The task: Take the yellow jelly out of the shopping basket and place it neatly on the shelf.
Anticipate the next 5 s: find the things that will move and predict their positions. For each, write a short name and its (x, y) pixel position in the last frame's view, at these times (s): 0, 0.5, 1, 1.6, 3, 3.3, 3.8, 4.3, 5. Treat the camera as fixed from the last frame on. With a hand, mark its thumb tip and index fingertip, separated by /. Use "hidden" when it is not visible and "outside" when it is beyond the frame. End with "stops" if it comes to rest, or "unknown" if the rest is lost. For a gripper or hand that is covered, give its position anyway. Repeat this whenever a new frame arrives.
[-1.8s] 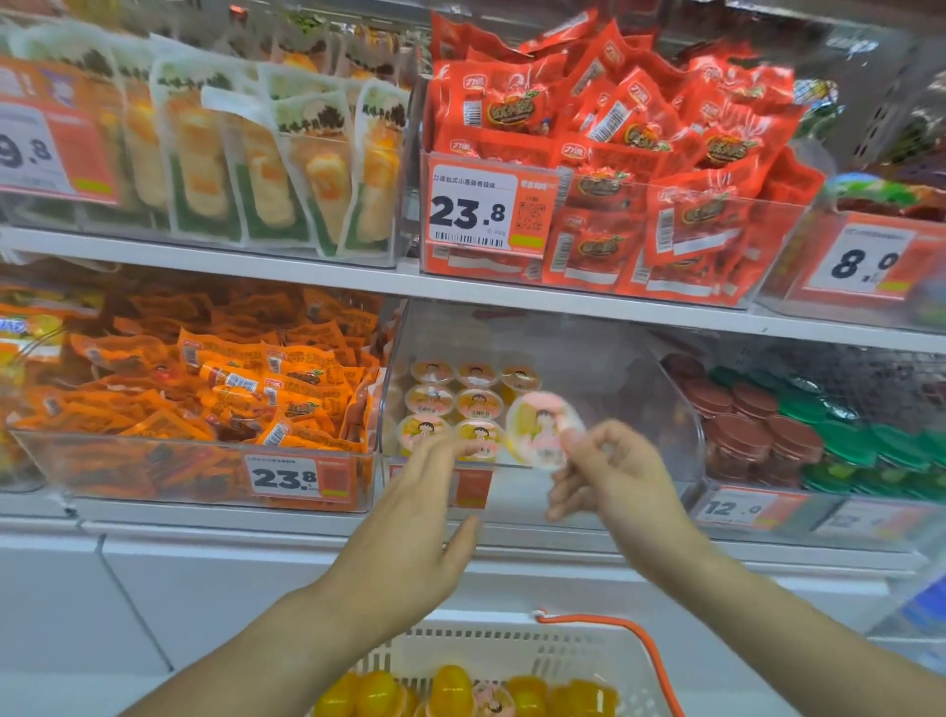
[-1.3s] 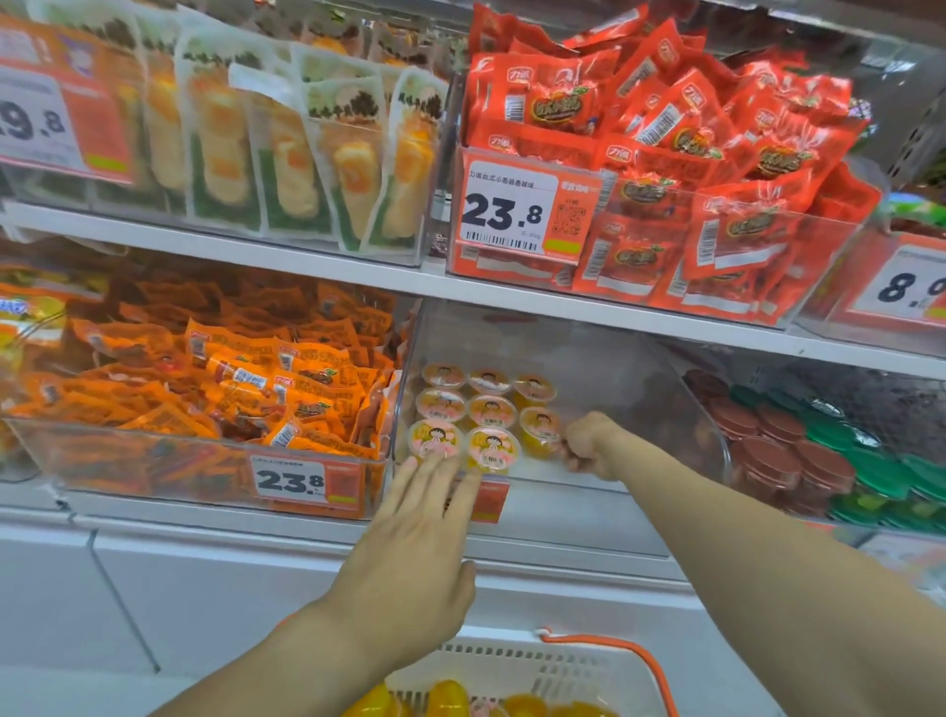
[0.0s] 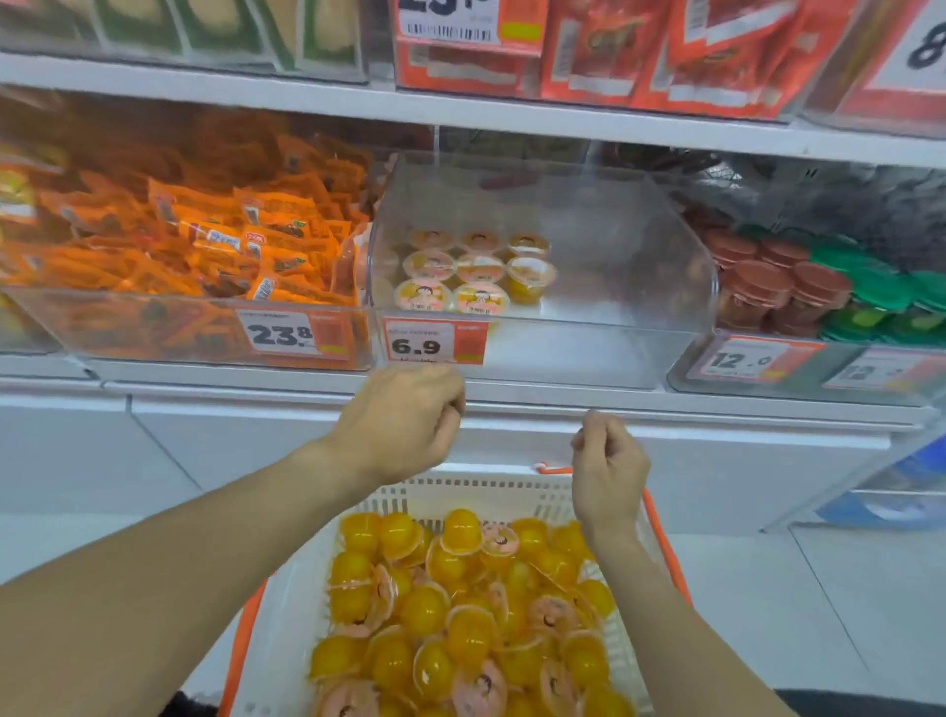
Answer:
yellow jelly cup: (500, 541) (500, 541) (489, 535) (476, 547) (511, 315) (557, 261) (535, 307) stops
yellow jelly cup: (461, 531) (461, 525) (437, 502) (411, 513) (492, 413) (475, 386) (472, 387) (466, 337) (492, 361)
left hand: (448, 402)/(450, 412) (473, 528)/(439, 512) (455, 497)/(442, 511) (430, 441)/(444, 513) (510, 310)/(509, 327) (451, 322)/(455, 368) (454, 328)/(487, 370) (448, 296)/(497, 326) (506, 339)/(505, 339)
right hand: (594, 411)/(577, 453) (521, 544)/(527, 534) (471, 554)/(503, 528) (462, 582)/(482, 532) (536, 337)/(550, 320) (574, 267)/(585, 260) (561, 317)/(558, 314) (536, 243)/(540, 254) (513, 373)/(515, 352)

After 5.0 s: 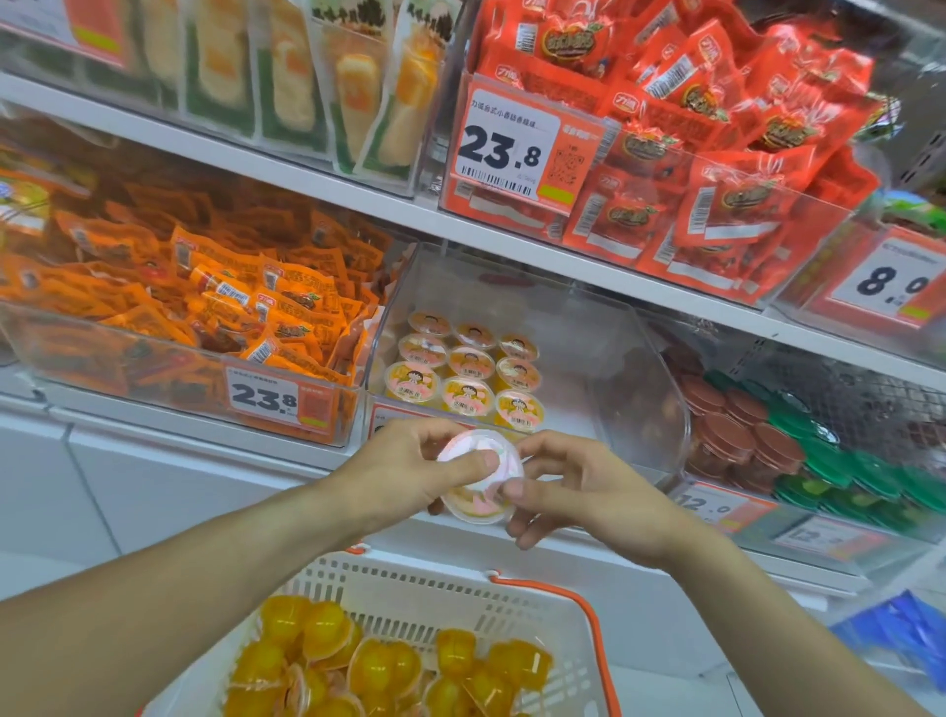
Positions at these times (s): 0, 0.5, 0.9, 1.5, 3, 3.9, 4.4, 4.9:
yellow jelly cup: (479, 476) (478, 437) (575, 361) (559, 364) stops
yellow jelly cup: hidden hidden hidden hidden outside (418, 709) (450, 494) (463, 511)
yellow jelly cup: hidden hidden hidden hidden hidden (289, 712) (343, 537) (395, 585)
left hand: (495, 455)/(493, 452) (462, 384)/(463, 408) (424, 498)/(450, 430) (400, 516)/(436, 450) outside/(318, 647) (350, 669)/(331, 666) (377, 510)/(418, 539) (474, 509)/(474, 544)
right hand: (498, 494)/(499, 465) (499, 462)/(502, 447) (576, 385)/(578, 369) (551, 367)/(562, 369) outside outside/(437, 690) (448, 539)/(449, 471) (461, 545)/(478, 507)

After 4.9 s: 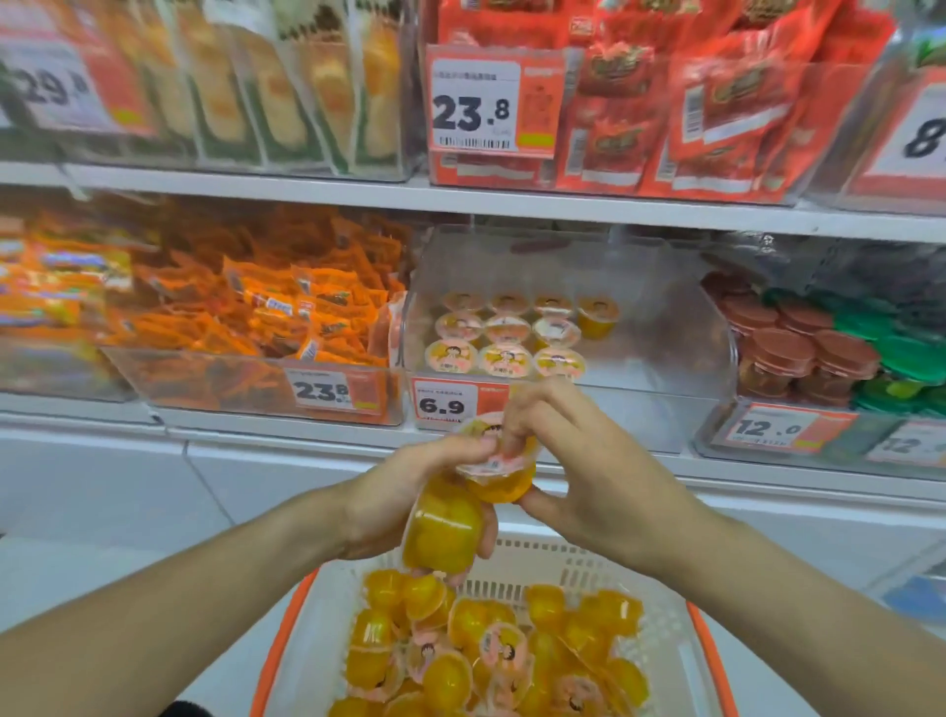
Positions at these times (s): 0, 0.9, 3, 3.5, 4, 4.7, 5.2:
yellow jelly cup: (497, 457) (608, 314) hidden (605, 338) stops
yellow jelly cup: (443, 526) (468, 453) (604, 322) (608, 350) (610, 371) stops
left hand: (503, 451)/(513, 486) (460, 391)/(482, 412) (513, 438)/(487, 368) unknown
right hand: (499, 486)/(505, 448) (618, 329)/(624, 340) (624, 310)/(621, 307) unknown

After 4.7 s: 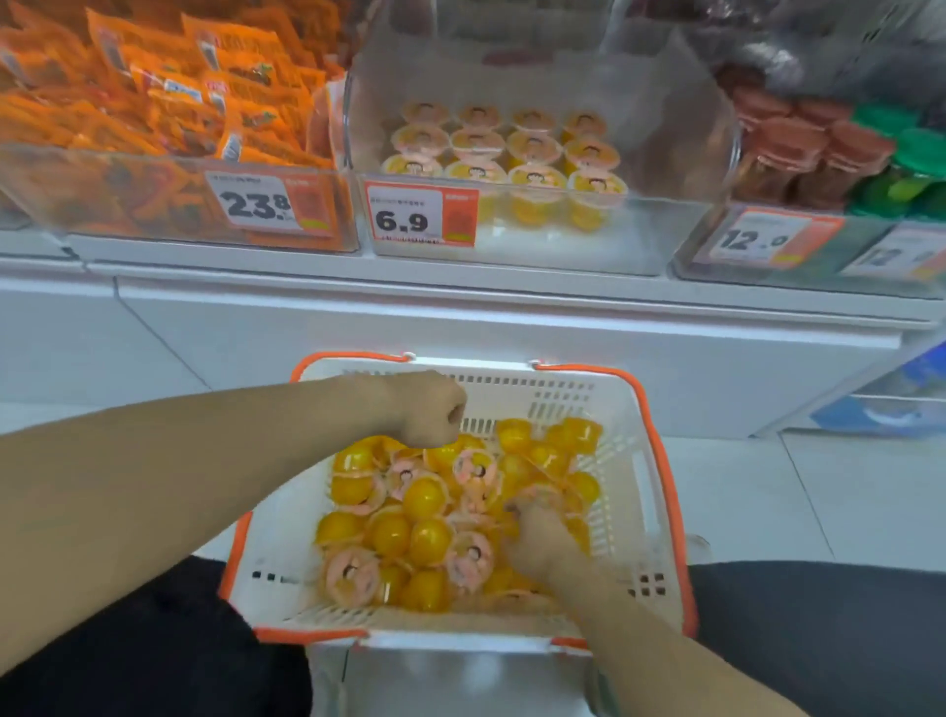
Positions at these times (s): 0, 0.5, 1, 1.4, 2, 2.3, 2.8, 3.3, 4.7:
yellow jelly cup: (476, 470) (476, 470) (482, 411) (517, 306) (455, 277) (488, 258) (482, 163) (417, 187) hidden
yellow jelly cup: hidden hidden (407, 473) (414, 367) (374, 309) (399, 305) (396, 294) (399, 305) (480, 109)
left hand: (456, 421)/(454, 423) (439, 519)/(432, 483) (423, 432)/(435, 435) (460, 276)/(483, 345) (436, 239)/(445, 272) (457, 227)/(469, 263) (433, 197)/(451, 253) (413, 259)/(408, 274) (404, 200)/(419, 215)

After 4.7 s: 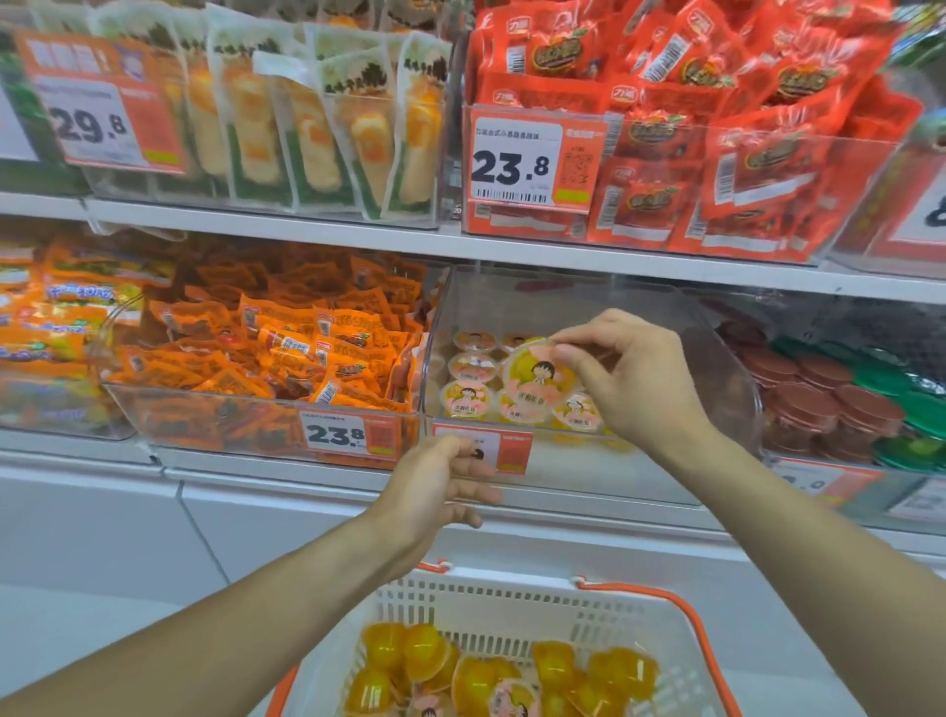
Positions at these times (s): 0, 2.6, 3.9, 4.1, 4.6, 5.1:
yellow jelly cup: (537, 375) (534, 456) stops
yellow jelly cup: hidden outside (583, 463) (594, 485) (586, 417) (593, 452)
yellow jelly cup: hidden outside (518, 536) (523, 550) (503, 507) (499, 512)
left hand: (469, 444)/(480, 454) (519, 706)/outside (554, 475)/(597, 492) (564, 477)/(600, 487) (516, 457)/(534, 503) (512, 463)/(521, 506)
right hand: (558, 351)/(550, 345) outside (591, 418)/(599, 445) (601, 445)/(600, 448) (596, 401)/(604, 403) (604, 426)/(611, 425)

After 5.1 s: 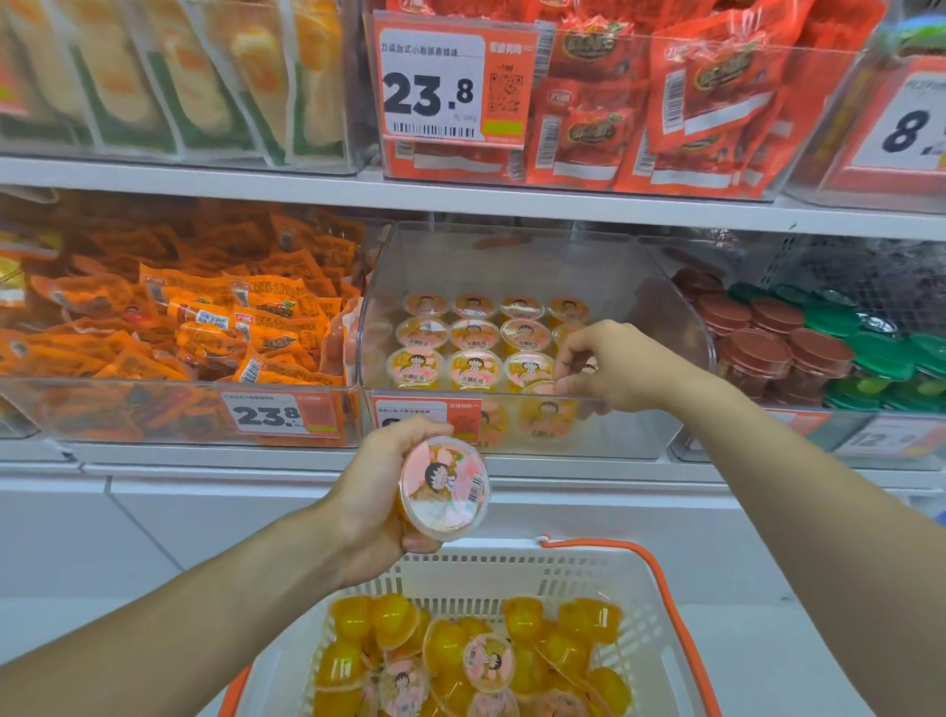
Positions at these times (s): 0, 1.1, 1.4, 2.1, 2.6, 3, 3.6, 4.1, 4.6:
yellow jelly cup: (443, 486) (483, 467) (598, 350) (602, 423) stops
yellow jelly cup: (488, 661) (488, 661) (488, 661) (488, 661) (488, 661) (488, 661) (488, 661) (502, 671) (460, 646)
left hand: (455, 434)/(465, 480) (461, 417)/(507, 448) (466, 430)/(458, 385) (469, 451)/(467, 385) (468, 454)/(469, 386) (453, 457)/(463, 424) (486, 683)/(474, 642) (520, 701)/(496, 640) (460, 618)/(464, 604)
right hand: (558, 387)/(565, 385) (504, 441)/(501, 424) (629, 341)/(641, 338) (629, 391)/(635, 403) (601, 384)/(638, 398) (605, 348)/(634, 368) (585, 702)/(596, 710) (562, 683)/(566, 639) (548, 628)/(555, 631)

